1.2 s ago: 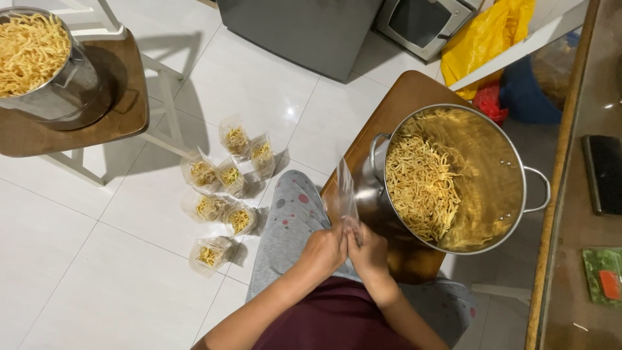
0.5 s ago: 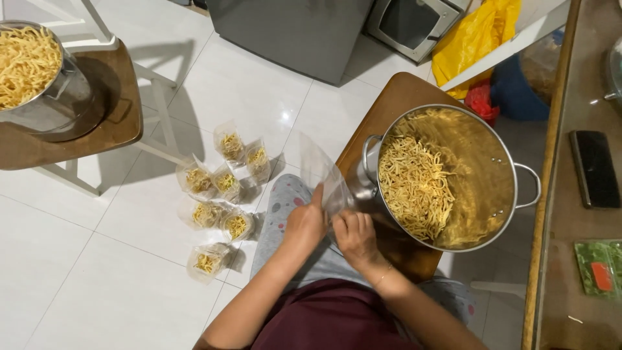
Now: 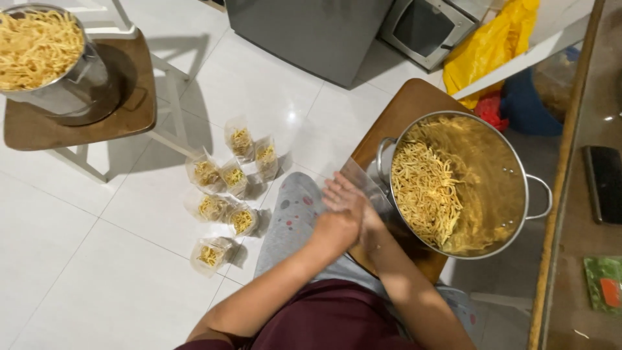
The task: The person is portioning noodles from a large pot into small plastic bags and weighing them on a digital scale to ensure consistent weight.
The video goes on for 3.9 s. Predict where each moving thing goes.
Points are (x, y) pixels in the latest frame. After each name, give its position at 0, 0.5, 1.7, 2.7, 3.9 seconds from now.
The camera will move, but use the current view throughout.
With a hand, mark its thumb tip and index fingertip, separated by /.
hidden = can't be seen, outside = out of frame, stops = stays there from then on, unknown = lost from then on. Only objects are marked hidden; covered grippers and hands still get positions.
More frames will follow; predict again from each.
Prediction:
empty clear plastic bag: (360, 194) (359, 212) (352, 211) (366, 231) (376, 225)
left hand: (355, 220)/(357, 220) (375, 261)/(378, 238) (376, 263)/(381, 247) (396, 295)/(420, 303) (418, 259)/(421, 238)
right hand: (337, 189)/(336, 172) (317, 171)/(318, 176) (307, 180)/(316, 171) (330, 205)/(332, 199) (405, 277)/(390, 276)

